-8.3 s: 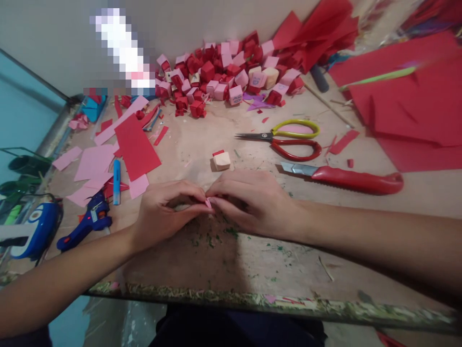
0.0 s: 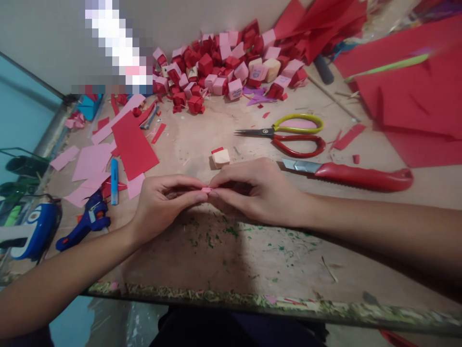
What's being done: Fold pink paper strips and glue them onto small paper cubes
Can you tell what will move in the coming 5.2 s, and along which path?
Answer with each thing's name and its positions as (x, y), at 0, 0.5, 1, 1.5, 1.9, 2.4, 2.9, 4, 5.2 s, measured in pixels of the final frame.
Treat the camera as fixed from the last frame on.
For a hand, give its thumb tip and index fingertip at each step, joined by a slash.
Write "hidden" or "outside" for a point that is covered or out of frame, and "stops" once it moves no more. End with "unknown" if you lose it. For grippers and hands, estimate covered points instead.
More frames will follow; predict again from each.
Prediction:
small folded pink paper strip: (206, 191) (205, 192) (206, 188) (204, 189) (204, 189) (205, 194) (206, 196) (205, 201) (206, 193)
left hand: (208, 194)/(208, 188) (204, 189)/(204, 190) (202, 186)/(204, 186) (207, 195)/(207, 188) (208, 193)/(204, 190) (208, 194)/(204, 193) (209, 197)/(213, 194) (213, 201)/(215, 199) (211, 196)/(210, 192)
right hand: (209, 193)/(208, 195) (210, 193)/(209, 197) (209, 197)/(207, 197) (212, 197)/(203, 200) (214, 191)/(207, 195) (211, 194)/(204, 197) (208, 200)/(209, 201) (207, 201)/(215, 208) (215, 190)/(214, 198)

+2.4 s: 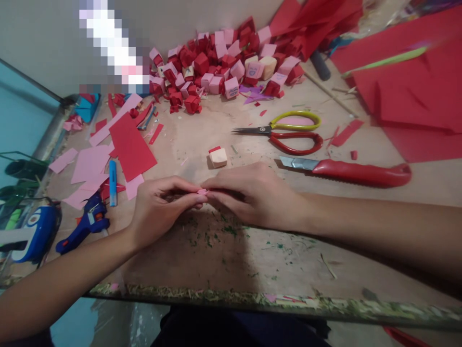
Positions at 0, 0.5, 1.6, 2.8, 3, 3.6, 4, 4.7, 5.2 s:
small folded pink paper strip: (202, 193) (204, 195) (203, 200) (204, 192) (204, 197) (205, 203) (199, 197) stops
left hand: (206, 193)/(202, 192) (207, 196)/(210, 193) (211, 200)/(213, 198) (208, 195)/(208, 191) (209, 198)/(203, 198) (210, 205)/(211, 197) (207, 200)/(204, 196) (207, 203)/(201, 200) (210, 205)/(197, 198)
right hand: (208, 194)/(201, 197) (205, 199)/(206, 200) (205, 200)/(212, 207) (212, 189)/(211, 197) (212, 193)/(213, 202) (207, 196)/(212, 198) (210, 195)/(206, 202) (208, 202)/(205, 205) (210, 201)/(204, 207)

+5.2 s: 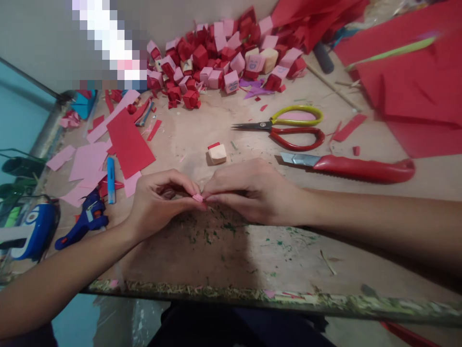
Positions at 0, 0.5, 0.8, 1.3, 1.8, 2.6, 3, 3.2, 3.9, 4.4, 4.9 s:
small folded pink paper strip: (199, 198) (201, 188) (200, 186) (198, 186) (199, 187) (202, 200) (202, 206) (196, 201) (197, 196) (197, 194) (202, 201)
left hand: (209, 202)/(196, 195) (203, 188)/(205, 187) (204, 192)/(207, 185) (203, 189)/(203, 183) (202, 187)/(205, 184) (206, 198)/(211, 203) (208, 208)/(209, 209) (205, 202)/(206, 201) (201, 195)/(205, 196) (203, 196)/(203, 196) (207, 201)/(213, 204)
right hand: (208, 198)/(203, 204) (209, 191)/(204, 196) (208, 195)/(205, 198) (209, 184)/(206, 190) (209, 186)/(208, 192) (206, 200)/(218, 216) (203, 206)/(215, 218) (196, 204)/(214, 213) (197, 204)/(222, 215) (202, 199)/(208, 206) (205, 201)/(213, 210)

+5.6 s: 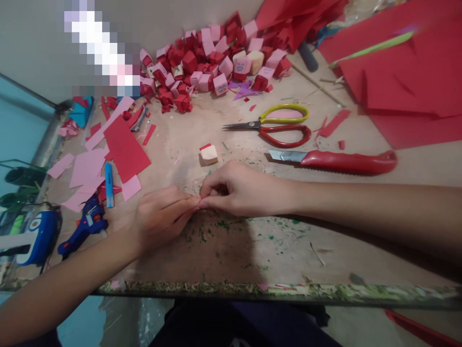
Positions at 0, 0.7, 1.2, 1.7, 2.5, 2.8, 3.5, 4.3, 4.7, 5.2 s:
small folded pink paper strip: (199, 203) (197, 204) (199, 206) (200, 214) (193, 202) (191, 201) (189, 191) (197, 196) stops
left hand: (199, 205)/(201, 208) (201, 203)/(200, 204) (202, 206)/(198, 208) (203, 216)/(201, 213) (199, 210)/(196, 208) (198, 208)/(195, 207) (199, 205)/(199, 202) (195, 195)/(196, 200) (195, 199)/(198, 202) (197, 195)/(197, 197)
right hand: (198, 205)/(208, 209) (204, 202)/(214, 210) (201, 200)/(203, 211) (201, 218)/(205, 217) (198, 214)/(195, 210) (197, 215)/(192, 208) (193, 202)/(196, 194) (195, 206)/(195, 193) (193, 203)/(198, 200) (193, 203)/(198, 199)

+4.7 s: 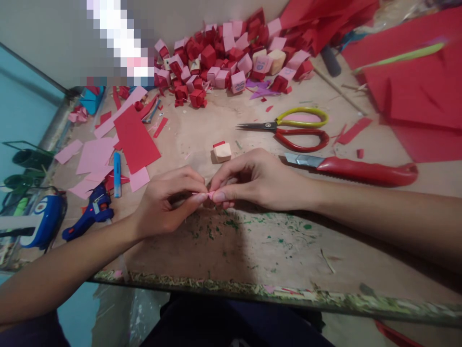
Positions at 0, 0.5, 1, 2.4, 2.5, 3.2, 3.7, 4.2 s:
small folded pink paper strip: (209, 195) (211, 193) (210, 190) (206, 190) (206, 191) (206, 192) (203, 184) (203, 198)
left hand: (208, 196)/(212, 199) (210, 192)/(210, 194) (208, 187)/(206, 189) (208, 194)/(212, 188) (208, 194)/(210, 188) (208, 194)/(211, 191) (205, 182)/(203, 181) (208, 198)/(208, 194)
right hand: (210, 200)/(212, 198) (208, 200)/(211, 197) (207, 199)/(212, 197) (212, 192)/(207, 199) (212, 190)/(206, 198) (206, 191)/(211, 182) (207, 188)/(204, 190) (209, 197)/(211, 199)

